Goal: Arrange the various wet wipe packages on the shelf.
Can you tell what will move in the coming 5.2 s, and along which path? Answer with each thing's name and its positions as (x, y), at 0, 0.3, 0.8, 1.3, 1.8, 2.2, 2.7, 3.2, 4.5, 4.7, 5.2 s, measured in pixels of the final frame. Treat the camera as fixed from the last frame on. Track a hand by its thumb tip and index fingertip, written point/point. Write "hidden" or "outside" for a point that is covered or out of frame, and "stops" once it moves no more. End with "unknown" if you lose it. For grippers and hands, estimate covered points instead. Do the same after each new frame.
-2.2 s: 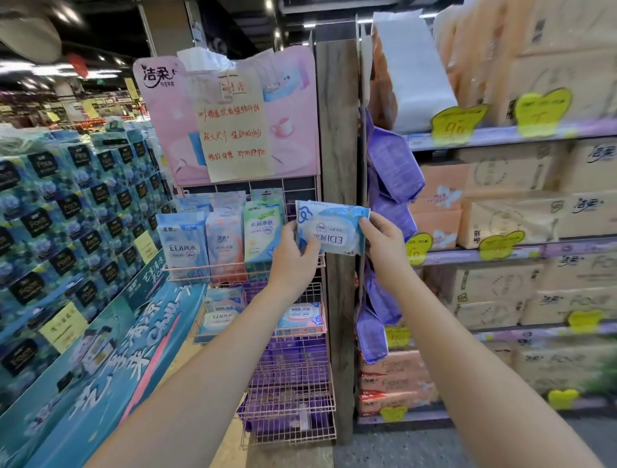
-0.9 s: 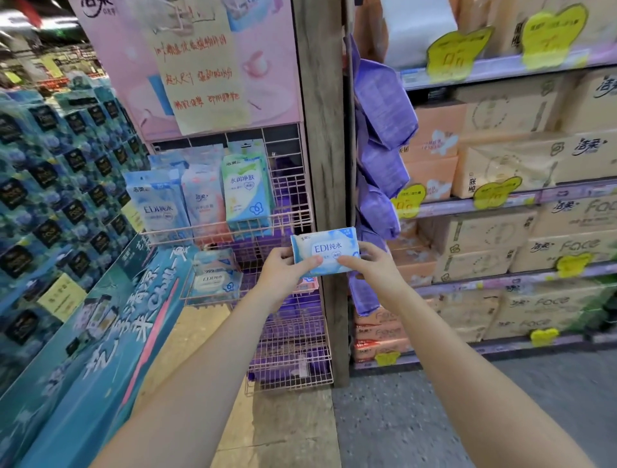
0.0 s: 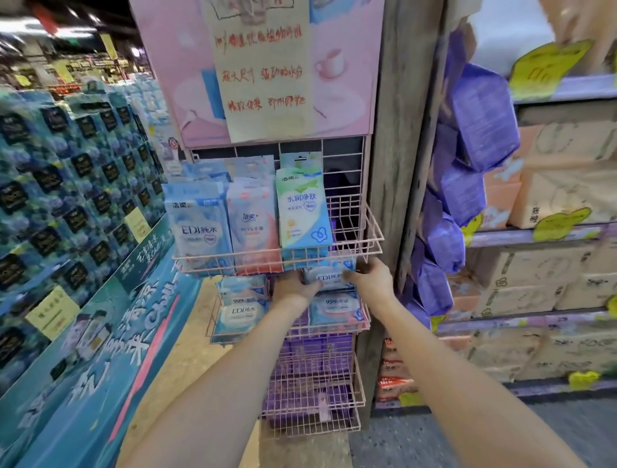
bunch of green wet wipe packs: (303, 214) (303, 214) (303, 214) (303, 214) (308, 203) (306, 204) (312, 199) (329, 195) (353, 198) (350, 198) (355, 205)
left hand: (323, 279)/(308, 284) (323, 280)/(309, 288) (329, 284)/(315, 272) (343, 286)/(338, 280) (298, 223)/(287, 205) (300, 226)/(283, 200) (304, 219)/(292, 187) (324, 222)/(304, 187) (363, 232)/(358, 175) unknown
right hand: (344, 275)/(353, 264) (344, 277)/(350, 270) (350, 285)/(356, 267) (382, 267)/(375, 261) (297, 214)/(319, 202) (300, 224)/(293, 217) (304, 220)/(299, 201) (319, 221)/(319, 190) (347, 219)/(354, 186) (344, 217)/(349, 187) (347, 210)/(362, 181)

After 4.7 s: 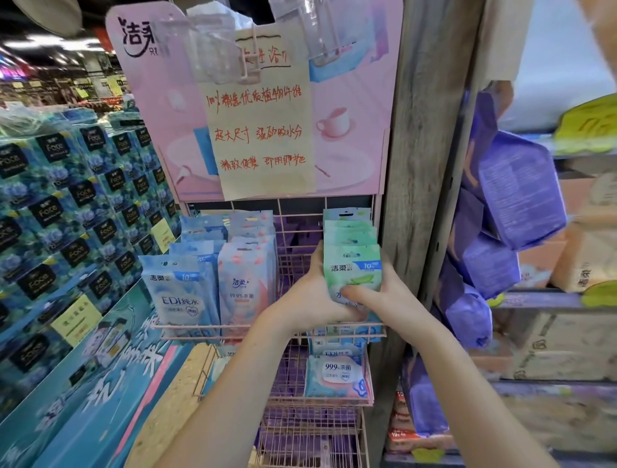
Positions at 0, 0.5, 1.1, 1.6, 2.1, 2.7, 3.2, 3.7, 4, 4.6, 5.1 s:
bunch of pink wet wipe packs: (247, 282) (247, 282) (251, 276) (243, 279) (266, 256) (271, 261) (284, 266) (284, 263) (281, 269) (238, 283) (238, 283)
right hand: (345, 295)/(352, 259) (347, 289)/(368, 251) (246, 280)/(280, 240) (230, 306)/(256, 270) (260, 282)/(277, 234) (272, 291)/(274, 239) (277, 291)/(280, 259) (278, 284)/(289, 249) (279, 282)/(304, 233) (251, 284)/(247, 236) (189, 290)/(221, 260)

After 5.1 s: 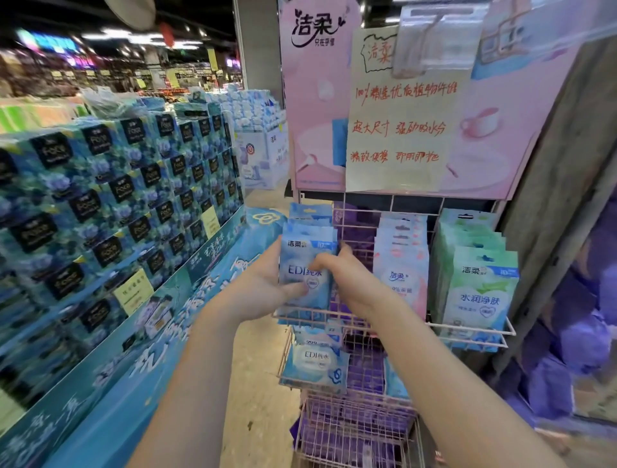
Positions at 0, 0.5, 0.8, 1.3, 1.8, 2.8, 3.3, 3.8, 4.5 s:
bunch of pink wet wipe packs: (401, 271) (401, 271) (401, 271) (401, 271) (401, 271) (401, 271) (402, 257) (406, 253) (398, 265)
bunch of blue wet wipe packs: (308, 269) (305, 269) (314, 249) (316, 266) (308, 266) (300, 269) stops
left hand: (311, 283)/(295, 250) (309, 302)/(304, 255) (318, 292)/(301, 222) (328, 304)/(306, 240) (313, 299)/(306, 253) (398, 296)/(365, 241) (410, 297)/(381, 236) (416, 297)/(382, 226) (413, 288)/(361, 228)
right hand: (308, 271)/(324, 246) (299, 286)/(311, 259) (306, 275)/(318, 235) (318, 290)/(322, 257) (314, 287)/(319, 247) (414, 278)/(401, 246) (392, 271)/(406, 256) (395, 277)/(394, 250) (413, 279)/(422, 237)

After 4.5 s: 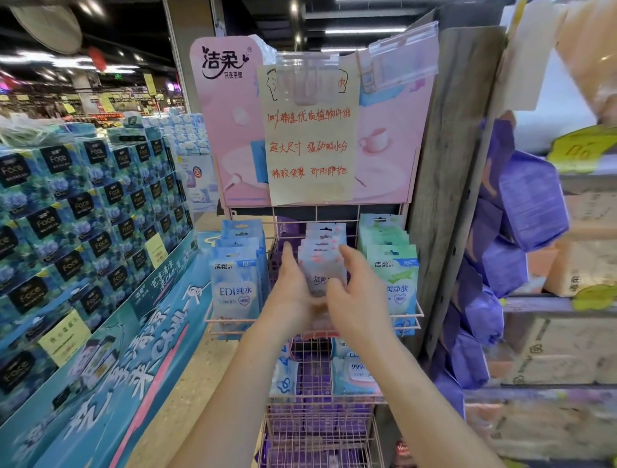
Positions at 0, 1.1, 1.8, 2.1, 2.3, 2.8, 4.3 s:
bunch of pink wet wipe packs: (322, 269) (329, 281) (327, 271) (324, 265) (326, 263) (318, 259) (310, 262)
left hand: (340, 290)/(293, 240) (400, 293)/(366, 248) (337, 313)/(307, 284) (332, 307)/(329, 288) (332, 298)/(322, 280) (332, 292)/(306, 255) (315, 298)/(282, 258)
right hand: (335, 281)/(341, 243) (400, 287)/(395, 266) (344, 284)/(352, 270) (322, 279)/(327, 273) (324, 276)/(322, 266) (321, 285)/(334, 252) (321, 278)/(323, 248)

